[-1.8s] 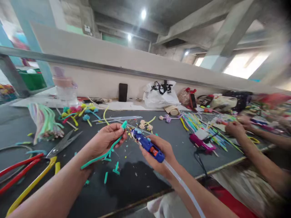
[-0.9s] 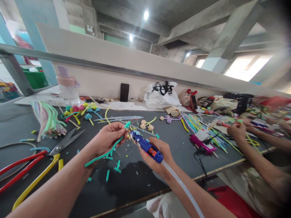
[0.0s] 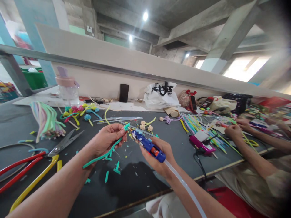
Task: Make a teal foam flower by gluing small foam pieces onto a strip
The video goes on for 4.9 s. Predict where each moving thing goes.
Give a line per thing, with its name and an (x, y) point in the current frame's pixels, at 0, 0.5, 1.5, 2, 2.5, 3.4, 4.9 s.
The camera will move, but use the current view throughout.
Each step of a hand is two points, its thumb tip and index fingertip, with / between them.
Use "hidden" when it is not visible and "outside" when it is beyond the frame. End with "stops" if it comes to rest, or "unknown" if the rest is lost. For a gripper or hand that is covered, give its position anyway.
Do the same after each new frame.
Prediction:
long teal foam strip: (109, 153) (108, 155) (99, 145) (103, 148) (111, 156) (113, 159) (112, 160)
blue hot glue gun: (150, 146) (153, 148) (145, 155) stops
small teal foam piece: (118, 165) (118, 165) (118, 165) (120, 162) (130, 143) (138, 140) (136, 143)
left hand: (128, 131)/(124, 135) (129, 136)/(125, 139) (116, 123)/(114, 126) (120, 126)/(117, 131) (130, 136)/(130, 138) (132, 141)/(131, 143) (135, 146)/(131, 150)
right hand: (143, 148)/(147, 153) (146, 150)/(146, 148) (135, 152)/(127, 152) (127, 159)/(120, 161) (132, 145)/(131, 145) (141, 140)/(142, 133) (141, 143)/(141, 131)

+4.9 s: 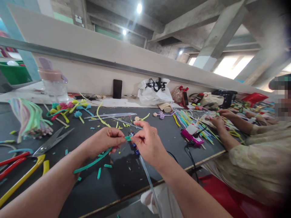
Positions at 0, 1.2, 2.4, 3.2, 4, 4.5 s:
long teal foam strip: (104, 156) (104, 158) (105, 162) (108, 150) (128, 140) (109, 150)
left hand: (128, 141)/(123, 145) (128, 141)/(125, 136) (127, 138)/(125, 148) (120, 132)/(121, 125) (130, 140)/(128, 142) (128, 135)/(126, 138)
right hand: (133, 138)/(134, 126) (130, 136)/(129, 138) (129, 138)/(127, 141) (135, 136)/(134, 139) (130, 136)/(131, 140) (132, 136)/(131, 132)

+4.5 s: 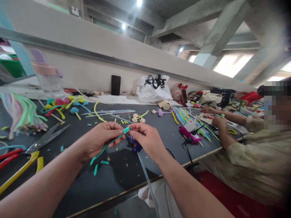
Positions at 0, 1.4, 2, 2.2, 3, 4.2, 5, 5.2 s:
long teal foam strip: (106, 146) (87, 137) (92, 140) (94, 139) (113, 142) (129, 137) outside (73, 208)
small teal foam piece: (105, 162) (100, 161) (113, 144) (119, 138) (131, 132) hidden hidden hidden
left hand: (126, 131)/(123, 134) (104, 117)/(104, 117) (109, 123)/(111, 120) (110, 123)/(113, 122) (121, 128)/(124, 130) (127, 138)/(128, 144) (105, 177)/(102, 188) (89, 169)/(91, 171)
right hand: (130, 133)/(129, 129) (106, 160)/(104, 159) (119, 144)/(117, 146) (124, 139)/(120, 140) (133, 129)/(132, 130) (131, 132)/(130, 134) (124, 151)/(113, 139) (141, 135)/(137, 133)

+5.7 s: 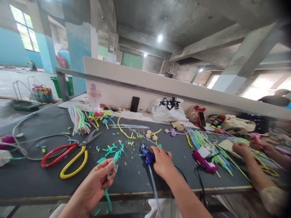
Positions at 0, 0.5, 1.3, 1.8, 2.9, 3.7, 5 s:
long teal foam strip: (108, 179) (111, 178) (112, 176) (113, 176) (111, 177) (108, 180) (123, 168)
blue hot glue gun: (148, 156) (151, 162) (139, 174) (141, 171) (156, 155) (156, 158) (156, 158)
small teal foam piece: (117, 169) (117, 169) (117, 169) (117, 169) (117, 169) (117, 168) (126, 165)
left hand: (115, 162)/(115, 163) (118, 162)/(116, 161) (118, 162)/(118, 160) (120, 163)/(119, 161) (118, 163)/(115, 161) (116, 164)/(114, 162) (123, 171)/(126, 167)
right hand: (160, 163)/(151, 149) (142, 165)/(142, 165) (132, 180)/(140, 183) (134, 176)/(141, 181) (163, 162)/(156, 153) (121, 170)/(119, 172) (130, 164)/(129, 168)

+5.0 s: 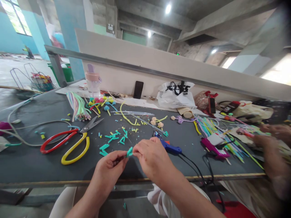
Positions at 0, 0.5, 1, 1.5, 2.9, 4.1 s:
long teal foam strip: (127, 156) (127, 156) (127, 156) (127, 156) (127, 156) (110, 167)
blue hot glue gun: (169, 147) (169, 147) (169, 147) (169, 147) (169, 147) (162, 144)
left hand: (128, 159)/(131, 155) (128, 158)/(131, 155) (129, 158)/(130, 157) (127, 157)/(127, 156) (127, 159)/(126, 157) (117, 148)/(116, 153)
right hand: (135, 152)/(135, 156) (136, 152)/(134, 156) (137, 153)/(134, 157) (135, 154)/(134, 150) (132, 157)/(130, 151) (174, 148)/(167, 139)

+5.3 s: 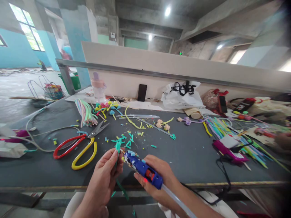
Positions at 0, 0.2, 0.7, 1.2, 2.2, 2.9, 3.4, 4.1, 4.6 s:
long teal foam strip: (116, 167) (116, 167) (117, 165) (117, 165) (114, 176) (117, 171) (122, 174) (126, 172) (127, 173)
blue hot glue gun: (145, 170) (145, 169) (144, 171) (144, 171) (169, 146) (176, 150) stops
small teal foam piece: hidden hidden hidden hidden hidden (131, 149) (139, 174) stops
left hand: (120, 152)/(121, 152) (119, 152)/(122, 154) (119, 152)/(122, 158) (120, 151)/(122, 157) (118, 153)/(120, 155) (121, 152)/(124, 156) (129, 156)/(131, 159) (134, 159)/(134, 165) (135, 161)/(134, 168)
right hand: (138, 175)/(142, 174) (136, 174)/(142, 175) (134, 175)/(143, 180) (134, 175)/(142, 178) (179, 154)/(170, 140) (135, 147)/(132, 149) (140, 145)/(137, 147) (139, 155)/(139, 159) (144, 157)/(139, 161)

